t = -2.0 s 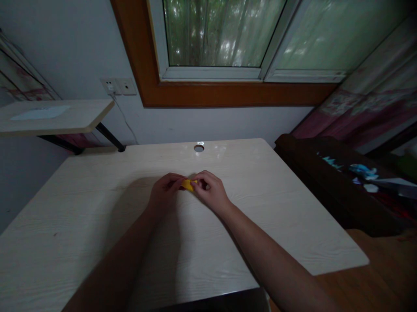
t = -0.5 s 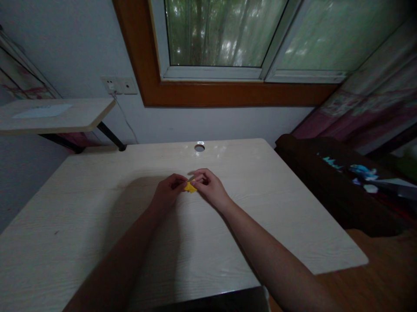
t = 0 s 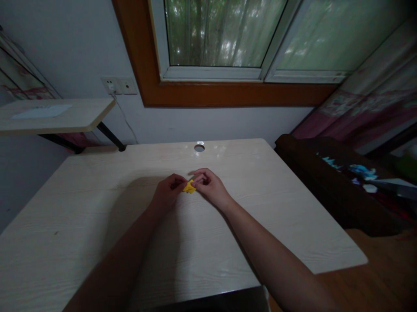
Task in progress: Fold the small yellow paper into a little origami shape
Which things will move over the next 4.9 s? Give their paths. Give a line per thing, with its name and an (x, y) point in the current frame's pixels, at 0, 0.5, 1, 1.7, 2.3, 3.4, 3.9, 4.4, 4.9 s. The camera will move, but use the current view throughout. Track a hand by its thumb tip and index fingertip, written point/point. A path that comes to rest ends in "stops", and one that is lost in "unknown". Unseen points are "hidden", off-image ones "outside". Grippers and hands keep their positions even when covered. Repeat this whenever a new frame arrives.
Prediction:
right hand: (193, 184)/(194, 175) (197, 180)/(200, 172) (193, 183)/(192, 178) (197, 178)/(199, 173) (197, 179)/(197, 175) (195, 187)/(194, 187) (195, 184)/(194, 185) stops

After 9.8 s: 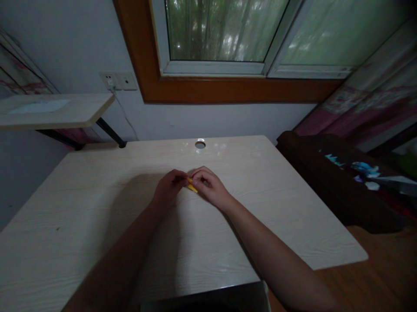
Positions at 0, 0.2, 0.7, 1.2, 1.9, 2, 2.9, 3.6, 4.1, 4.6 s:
right hand: (194, 182)/(194, 184) (195, 181)/(195, 185) (197, 182)/(195, 186) (195, 182)/(195, 186) (195, 182)/(195, 180) (195, 182)/(196, 182) (195, 181)/(197, 181) (198, 176)/(195, 173) (199, 182)/(194, 177) (200, 181)/(195, 179)

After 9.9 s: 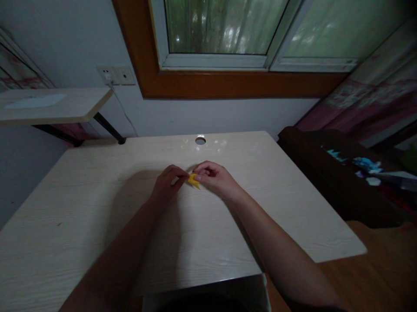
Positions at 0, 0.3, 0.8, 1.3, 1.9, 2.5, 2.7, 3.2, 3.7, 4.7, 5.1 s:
right hand: (196, 178)/(196, 173) (194, 179)/(193, 178) (196, 180)/(194, 180) (197, 179)/(194, 181) (196, 178)/(191, 177) (195, 178)/(191, 178) (194, 178)/(191, 177) (194, 179)/(190, 177) (197, 178)/(192, 179) (196, 180)/(192, 182) (196, 181)/(193, 182)

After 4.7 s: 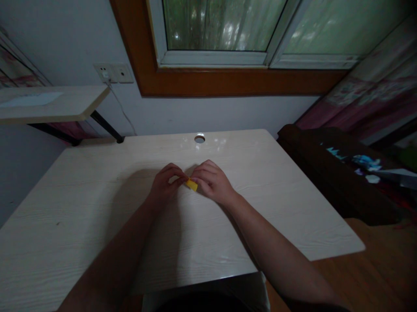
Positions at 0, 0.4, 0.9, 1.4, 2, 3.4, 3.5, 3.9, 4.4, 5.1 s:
small yellow folded paper: (192, 185) (192, 185) (191, 184) (189, 177) (187, 176) (188, 170) (188, 171) (190, 174) (190, 174) (185, 170)
left hand: (187, 179)/(186, 180) (189, 182)/(189, 178) (187, 180)/(188, 179) (181, 172)/(183, 171) (184, 171)/(184, 168) (183, 169)/(181, 167) (185, 171)/(182, 166) (188, 174)/(189, 174) (187, 173)/(188, 175) (184, 172)/(183, 174)
right hand: (195, 179)/(190, 180) (194, 180)/(191, 181) (194, 181)/(191, 180) (197, 179)/(194, 176) (192, 183)/(190, 182) (192, 174)/(191, 172) (192, 173)/(191, 172) (193, 172)/(192, 172) (194, 172)/(194, 170) (190, 177)/(194, 168)

